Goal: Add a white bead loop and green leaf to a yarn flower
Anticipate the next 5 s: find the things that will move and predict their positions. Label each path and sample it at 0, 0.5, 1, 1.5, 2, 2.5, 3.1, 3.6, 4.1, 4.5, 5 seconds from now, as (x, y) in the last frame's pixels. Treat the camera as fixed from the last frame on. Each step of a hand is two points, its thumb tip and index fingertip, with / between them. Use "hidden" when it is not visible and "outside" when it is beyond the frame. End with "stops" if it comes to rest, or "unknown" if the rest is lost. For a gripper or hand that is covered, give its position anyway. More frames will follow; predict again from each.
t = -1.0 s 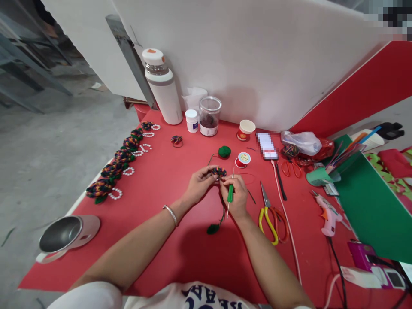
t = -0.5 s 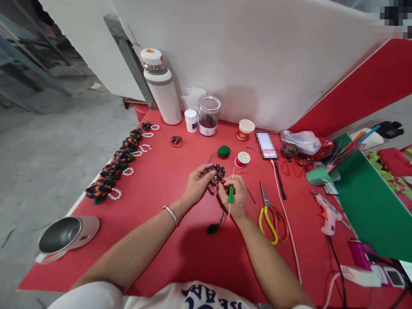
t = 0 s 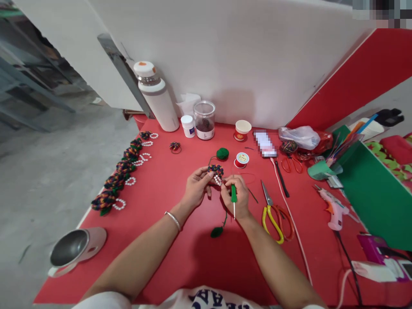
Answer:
dark multicolored yarn flower: (216, 171) (214, 172) (218, 173) (218, 172) (219, 173) (220, 175) (218, 174) (217, 171) (210, 170) (209, 172) (206, 177)
green-handled crochet hook: (234, 194) (258, 195) (258, 196) (242, 209) (246, 205) (247, 204) (248, 192) (245, 194) (249, 192) (248, 191) (263, 199)
white bead loop: (218, 180) (210, 182) (220, 180) (216, 185) hidden hidden hidden hidden (226, 190) (226, 193) (226, 193)
left hand: (213, 173)/(211, 169) (213, 172)/(209, 168) (217, 175)/(213, 169) (216, 175)/(212, 169) (216, 175)/(214, 170) (217, 176)/(214, 171) (217, 175)/(213, 170) (215, 174)/(212, 169) (213, 174)/(207, 165) (211, 175)/(201, 170) (212, 179)/(208, 170)
right hand: (225, 186)/(226, 188) (232, 181)/(232, 188) (235, 185)/(233, 188) (220, 196)/(217, 197) (221, 193)/(216, 194) (222, 192)/(217, 194) (225, 183)/(224, 183) (223, 187)/(226, 191) (231, 183)/(234, 188) (236, 180)/(234, 179) (261, 208)/(260, 196)

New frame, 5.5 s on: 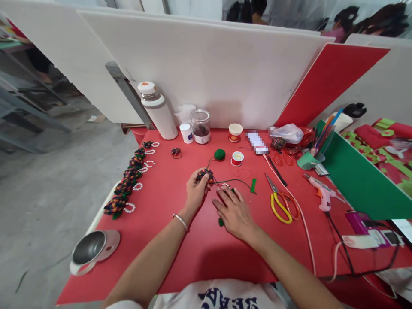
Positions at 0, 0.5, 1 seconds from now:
white bead loop: (225, 186) (247, 178) (248, 179)
left hand: (209, 174)/(206, 170) (216, 179)/(212, 171) (215, 177)/(210, 169)
right hand: (223, 209)/(215, 198) (239, 186)/(231, 180) (220, 185)/(216, 185)

